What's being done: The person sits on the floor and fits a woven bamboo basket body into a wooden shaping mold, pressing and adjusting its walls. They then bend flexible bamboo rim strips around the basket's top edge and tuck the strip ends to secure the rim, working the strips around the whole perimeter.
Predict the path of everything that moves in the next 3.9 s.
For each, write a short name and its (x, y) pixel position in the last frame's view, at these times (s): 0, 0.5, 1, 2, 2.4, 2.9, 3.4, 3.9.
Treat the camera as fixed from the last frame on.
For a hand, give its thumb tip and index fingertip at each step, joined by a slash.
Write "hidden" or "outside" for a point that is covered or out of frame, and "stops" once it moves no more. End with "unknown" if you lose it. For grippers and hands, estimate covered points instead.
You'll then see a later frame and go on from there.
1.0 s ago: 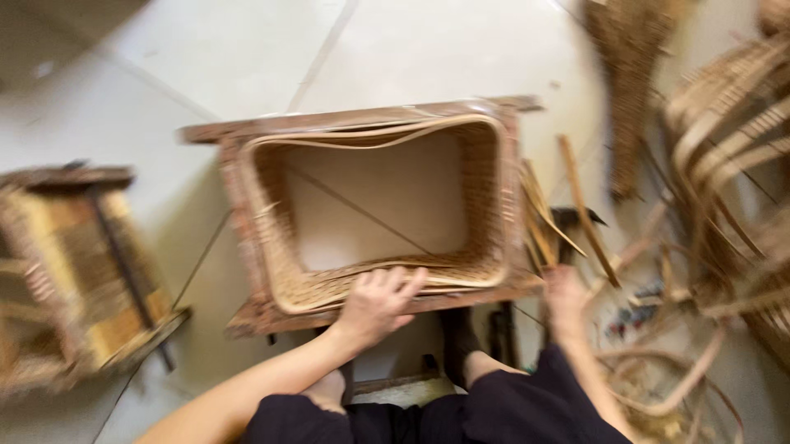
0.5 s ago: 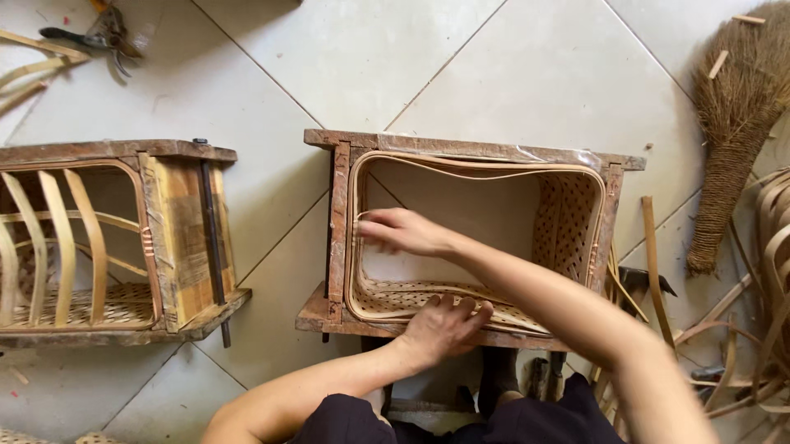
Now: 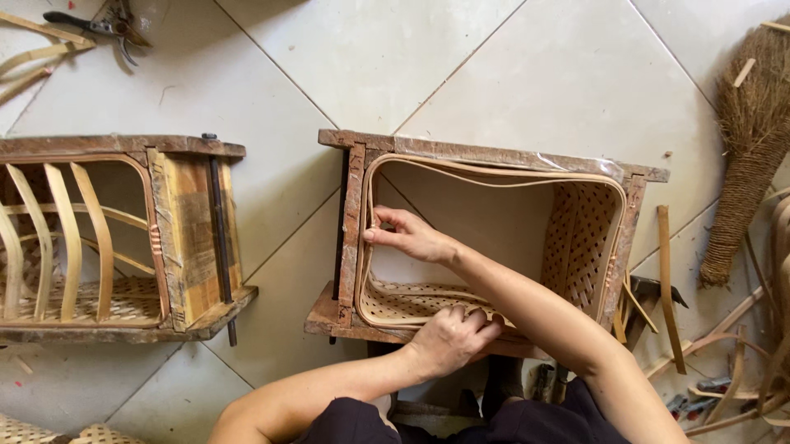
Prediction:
wooden mold with woven basket: (486, 244) (486, 244) (486, 244) (495, 240) (461, 287) (457, 252) (465, 252) (467, 266)
bent bamboo rim strip: (494, 185) (496, 186) (507, 177) (507, 177) (507, 177) (518, 223) (538, 217) (524, 223)
short flat bamboo strip: (667, 290) (667, 290) (667, 290) (667, 290) (653, 294) (694, 317) (722, 331) (754, 346)
left hand: (482, 338)/(494, 318) (481, 342)/(493, 325) (473, 354)/(510, 306) (514, 355)/(504, 314) (466, 412)/(461, 375) (512, 342)/(507, 328) (530, 349)/(522, 335) (482, 257)/(478, 249)
right hand: (366, 235)/(381, 238) (366, 240)/(375, 245) (534, 257)/(527, 248) (660, 372)/(691, 367) (651, 347)/(667, 342) (737, 370)/(736, 365) outside (609, 327)/(616, 325)

